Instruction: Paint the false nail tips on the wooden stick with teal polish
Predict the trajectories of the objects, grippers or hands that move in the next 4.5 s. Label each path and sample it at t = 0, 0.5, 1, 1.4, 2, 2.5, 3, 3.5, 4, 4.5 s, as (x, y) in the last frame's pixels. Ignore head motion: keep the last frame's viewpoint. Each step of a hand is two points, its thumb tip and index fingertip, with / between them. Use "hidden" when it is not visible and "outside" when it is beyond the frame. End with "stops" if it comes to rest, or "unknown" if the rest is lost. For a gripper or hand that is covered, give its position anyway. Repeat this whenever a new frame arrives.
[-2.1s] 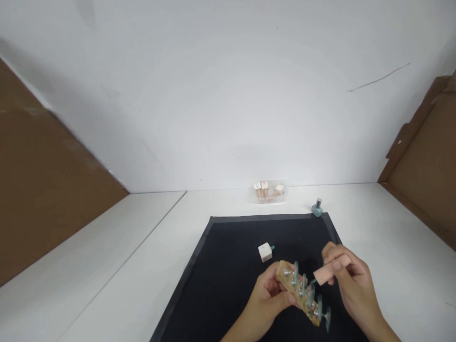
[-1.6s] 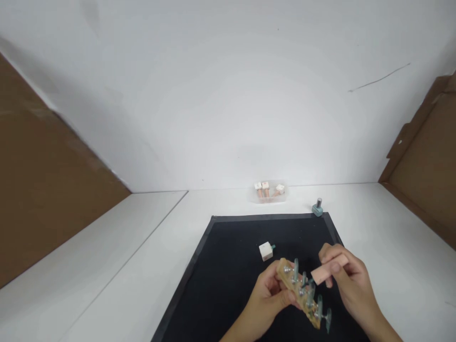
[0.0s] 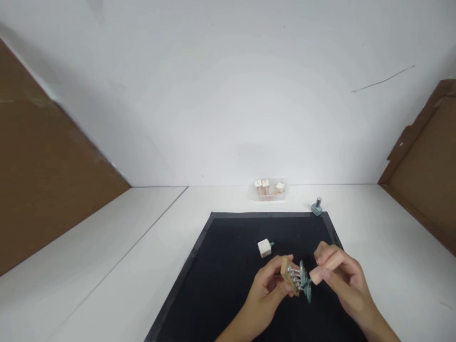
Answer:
wooden stick with false nail tips: (292, 276) (292, 280) (290, 281) (291, 280) (289, 279) (287, 281) (282, 278) (287, 279) (286, 285) (280, 300)
nail polish brush with pink handle: (325, 269) (325, 265) (327, 266) (323, 270) (323, 270) (322, 269) (329, 270) (325, 270) (327, 261) (319, 257)
left hand: (292, 282)/(296, 259) (291, 288)/(297, 264) (290, 289)/(295, 266) (291, 286)/(296, 263) (288, 287)/(294, 263) (286, 289)/(293, 266) (283, 285)/(290, 264) (288, 286)/(294, 264) (287, 294)/(295, 270) (274, 278)/(288, 266)
right hand: (323, 268)/(322, 283) (322, 264)/(321, 279) (326, 264)/(324, 280) (321, 270)/(321, 285) (320, 268)/(321, 284) (320, 265)/(321, 282) (333, 268)/(330, 281) (324, 269)/(320, 283) (328, 259)/(327, 272) (323, 257)/(313, 250)

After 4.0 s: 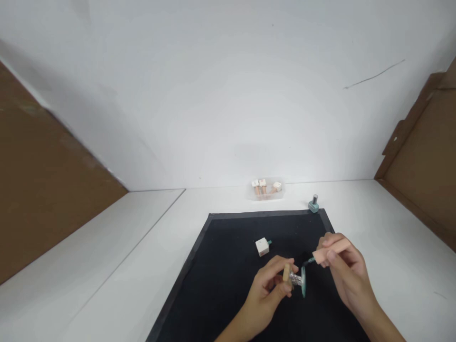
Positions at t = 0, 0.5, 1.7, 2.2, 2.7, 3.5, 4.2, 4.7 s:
wooden stick with false nail tips: (291, 276) (285, 291) (282, 290) (284, 290) (288, 294) (286, 296) (281, 299) (275, 298)
nail polish brush with pink handle: (328, 252) (320, 248) (311, 254) (310, 253) (309, 253) (310, 254) (313, 252) (316, 252)
left hand: (292, 284)/(298, 263) (279, 271)/(291, 260) (287, 276)/(296, 264) (288, 274)/(297, 263) (285, 271)/(295, 263) (281, 279)/(293, 266) (282, 279)/(291, 266) (280, 277)/(292, 272)
right hand: (329, 249)/(328, 262) (325, 248)/(315, 243) (312, 258)/(304, 250) (312, 258)/(304, 250) (309, 257)/(300, 249) (310, 255)/(301, 248) (311, 254)/(305, 246) (314, 252)/(308, 245)

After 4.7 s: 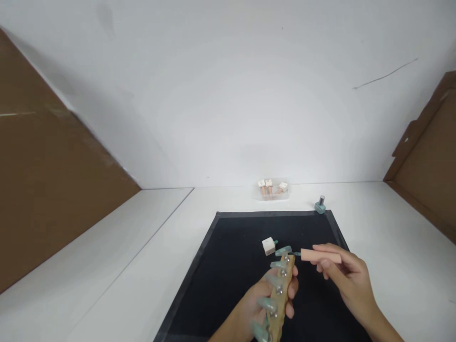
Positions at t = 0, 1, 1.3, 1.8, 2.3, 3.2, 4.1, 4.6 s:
wooden stick with false nail tips: (278, 298) (284, 285) (286, 280) (287, 282) (286, 281) (284, 289) (288, 285) (286, 286)
nail polish brush with pink handle: (318, 256) (327, 263) (324, 268) (322, 266) (321, 269) (320, 254) (312, 258) (312, 257)
left hand: (283, 279)/(295, 274) (275, 283)/(285, 265) (280, 283)/(288, 262) (282, 288)/(290, 269) (281, 287)/(290, 268) (279, 268)/(292, 263) (286, 265)/(293, 265) (281, 264)/(292, 266)
right hand: (316, 256)/(311, 249) (336, 255)/(322, 259) (332, 262)/(318, 263) (327, 259)/(316, 262) (327, 260)/(315, 263) (325, 252)/(314, 251) (314, 262)/(305, 255) (313, 260)/(304, 253)

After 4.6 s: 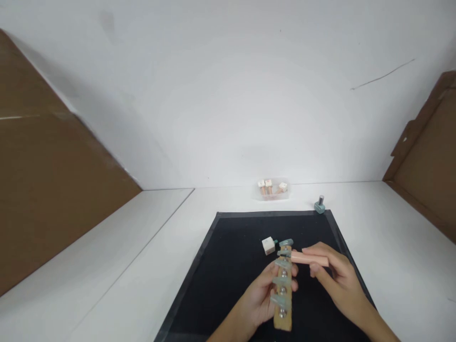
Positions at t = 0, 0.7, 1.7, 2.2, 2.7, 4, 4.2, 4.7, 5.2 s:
wooden stick with false nail tips: (283, 285) (277, 284) (271, 277) (273, 274) (276, 279) (275, 281) (276, 282) (280, 278) (283, 278)
left hand: (279, 265)/(290, 266) (276, 264)/(284, 266) (273, 257)/(283, 256) (274, 256)/(281, 260) (274, 257)/(286, 261) (268, 259)/(284, 259) (267, 259)/(283, 260) (270, 259)/(284, 261) (273, 259)/(285, 264)
right hand: (309, 261)/(301, 254) (310, 262)/(302, 256) (314, 258)/(305, 251) (309, 261)/(299, 252) (310, 260)/(301, 251) (315, 252)/(308, 251) (317, 252)/(309, 247) (309, 255)/(299, 254) (304, 260)/(297, 257)

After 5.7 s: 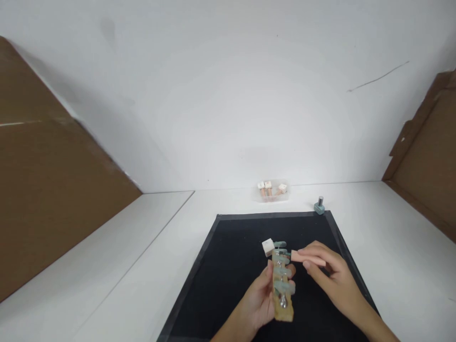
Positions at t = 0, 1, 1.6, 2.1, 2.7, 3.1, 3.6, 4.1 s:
wooden stick with false nail tips: (281, 282) (280, 276) (281, 268) stops
nail polish brush with pink handle: (306, 258) (318, 254) (313, 264) (311, 266) (314, 260) (314, 265) (314, 259) (311, 267)
left hand: (271, 261)/(283, 267) (272, 263)/(277, 233) (277, 270)/(282, 247) (280, 273)/(285, 247) (279, 276)/(283, 251) (279, 275)/(283, 250) (277, 276)/(285, 252) (277, 274)/(284, 247)
right hand: (302, 260)/(295, 258) (316, 249)/(313, 249) (309, 260)/(307, 262) (307, 263)/(306, 266) (312, 255)/(309, 260) (311, 260)/(309, 261) (311, 252)/(309, 259) (306, 263)/(304, 265)

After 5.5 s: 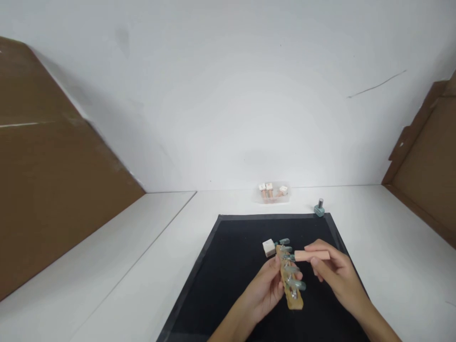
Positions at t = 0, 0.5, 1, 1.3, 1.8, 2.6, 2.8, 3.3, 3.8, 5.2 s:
wooden stick with false nail tips: (289, 275) (291, 274) (289, 273) (287, 271) (285, 274) (285, 266) (285, 266) (284, 267) (285, 263) (284, 268)
nail polish brush with pink handle: (310, 256) (310, 255) (311, 256) (312, 256) (315, 255) (314, 265) (313, 264) (315, 260) (314, 266) (315, 258)
left hand: (281, 253)/(290, 260) (282, 254)/(291, 259) (280, 253)/(290, 260) (278, 252)/(287, 257) (276, 254)/(285, 253) (280, 257)/(283, 251) stops
right hand: (311, 257)/(303, 252) (311, 256)/(303, 254) (311, 258)/(305, 256) (312, 256)/(306, 256) (315, 251)/(311, 253) (310, 254)/(309, 267) (309, 256)/(311, 271) (312, 250)/(311, 265) (310, 259)/(310, 272) (312, 249)/(311, 267)

